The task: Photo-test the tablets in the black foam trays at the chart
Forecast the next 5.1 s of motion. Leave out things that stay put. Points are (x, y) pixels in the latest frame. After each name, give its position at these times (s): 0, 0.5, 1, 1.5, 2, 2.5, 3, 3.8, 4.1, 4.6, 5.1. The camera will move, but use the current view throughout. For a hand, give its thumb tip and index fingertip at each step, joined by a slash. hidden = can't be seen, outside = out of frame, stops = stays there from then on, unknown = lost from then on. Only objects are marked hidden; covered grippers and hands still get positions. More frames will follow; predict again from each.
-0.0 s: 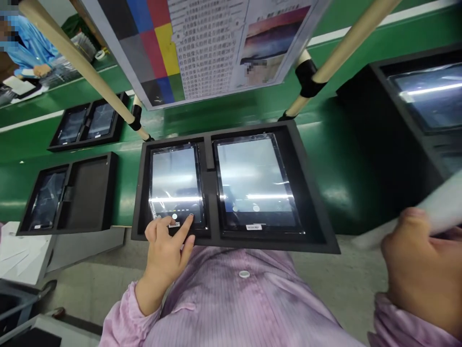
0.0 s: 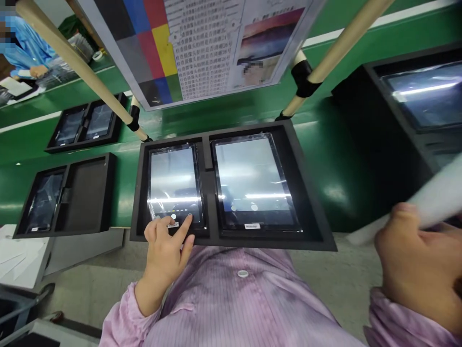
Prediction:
black tablet: (175, 188) (175, 188) (175, 188) (173, 193) (151, 189) (184, 163) (184, 162) hidden hidden (156, 208) (120, 271)
black foam tray: (219, 188) (218, 190) (218, 268) stops
left hand: (187, 233)/(191, 218) (153, 213)/(141, 198) (148, 206)/(140, 191) (136, 204)/(144, 195) (115, 221)/(117, 194) (189, 223)/(125, 181) (196, 209)/(125, 187) (133, 207)/(124, 181) (141, 212)/(134, 188) (133, 201)/(130, 184) (147, 199)/(142, 182)

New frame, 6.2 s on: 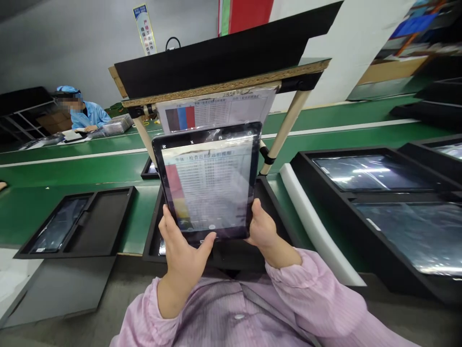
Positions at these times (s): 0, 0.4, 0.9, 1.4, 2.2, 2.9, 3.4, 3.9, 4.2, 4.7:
black tablet: (209, 185) (207, 187) (206, 187) (250, 222) (247, 225) stops
left hand: (211, 229)/(163, 205) (216, 229)/(164, 206) (197, 231)/(161, 207) (220, 212)/(216, 205) (196, 187)/(206, 188) (247, 243)/(231, 214) (243, 242)/(230, 215) (181, 221)/(183, 214) (179, 221)/(180, 214) (188, 228)/(192, 219)
right hand: (252, 196)/(222, 196) (251, 197)/(221, 197) (255, 198)/(221, 198) (283, 201)/(269, 195) (266, 189)/(258, 198) unknown

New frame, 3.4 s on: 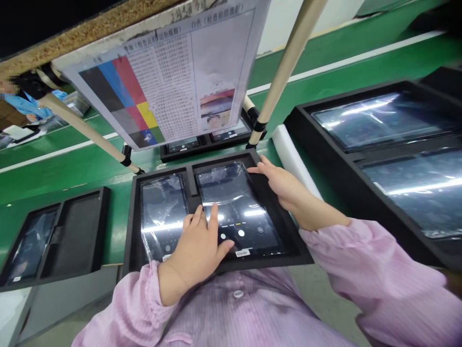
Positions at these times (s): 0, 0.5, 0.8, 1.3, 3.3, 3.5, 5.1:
black foam tray: (206, 141) (206, 141) (206, 141) (206, 141) (203, 160) (195, 151) (207, 228)
black tablet: (183, 146) (183, 146) (183, 146) (183, 146) hidden (175, 161) (166, 234)
black tablet: (230, 132) (230, 132) (230, 132) (230, 132) hidden (216, 131) (261, 215)
left hand: (231, 240)/(215, 207) (158, 228)/(161, 215) (157, 225)/(159, 214) (168, 232)/(172, 219) (158, 164)/(164, 166) (171, 174)/(169, 177) (118, 263)/(120, 244)
right hand: (256, 161)/(247, 170) (236, 204)/(225, 205) (251, 201)/(235, 196) (261, 207)/(249, 207) (259, 210)/(256, 209) (256, 206)/(250, 205) (330, 258)/(333, 232)

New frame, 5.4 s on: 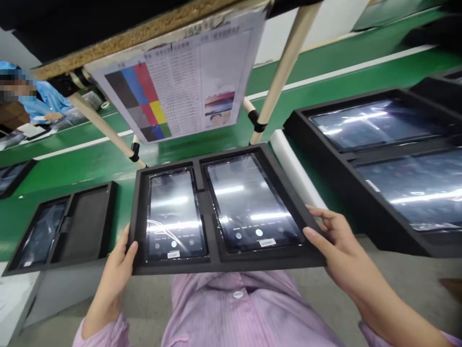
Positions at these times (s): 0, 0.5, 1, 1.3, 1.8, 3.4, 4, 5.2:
white foam strip: (297, 176) (294, 175) (258, 187) (250, 191) (259, 186) (302, 188) stops
black foam tray: (213, 210) (209, 209) (203, 209) stops
black tablet: (174, 214) (167, 211) (167, 211) (167, 211) (167, 211) (167, 211) (167, 211) (185, 180)
black tablet: (251, 202) (240, 200) stops
left hand: (135, 239)/(131, 222) (131, 239)/(128, 220) (137, 248)/(136, 225) (153, 255)/(162, 240) (179, 255)/(185, 238) (174, 257)/(178, 238) (135, 236)/(127, 225) (181, 240)/(127, 212)
right hand: (300, 223)/(303, 212) (300, 204)/(314, 188) (292, 223)/(287, 185) (283, 191)/(263, 176) (277, 182)/(259, 179) unknown

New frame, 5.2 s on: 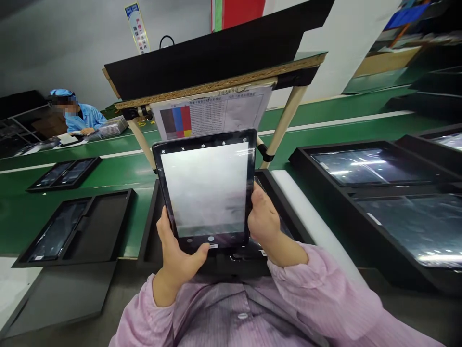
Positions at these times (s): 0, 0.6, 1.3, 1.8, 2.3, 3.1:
black tablet: (207, 191) (207, 193) (203, 210) (204, 216) (180, 218) (207, 204)
black tablet: (253, 249) (253, 249) (253, 249) (253, 249) (253, 249) (255, 215)
left hand: (204, 239)/(163, 207) (214, 237)/(164, 210) (159, 230)/(159, 216) (163, 227)/(161, 214) (158, 215)/(156, 209) (169, 239)/(167, 221)
right hand: (256, 187)/(229, 176) (254, 185)/(224, 182) (261, 203)/(246, 154) (260, 190)/(256, 160) (273, 211)/(266, 218) (266, 205)/(267, 190)

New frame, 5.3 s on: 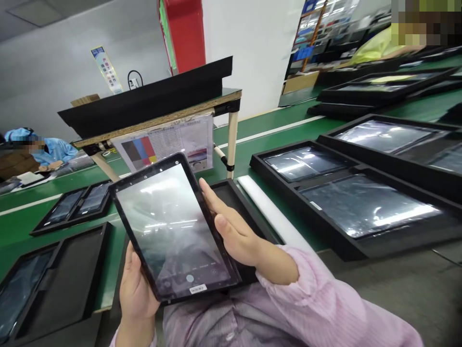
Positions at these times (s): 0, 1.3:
black tablet: (175, 229) (226, 228)
left hand: (134, 249)/(135, 233) (156, 249)/(161, 240)
right hand: (213, 214)/(199, 180) (228, 222)/(216, 216)

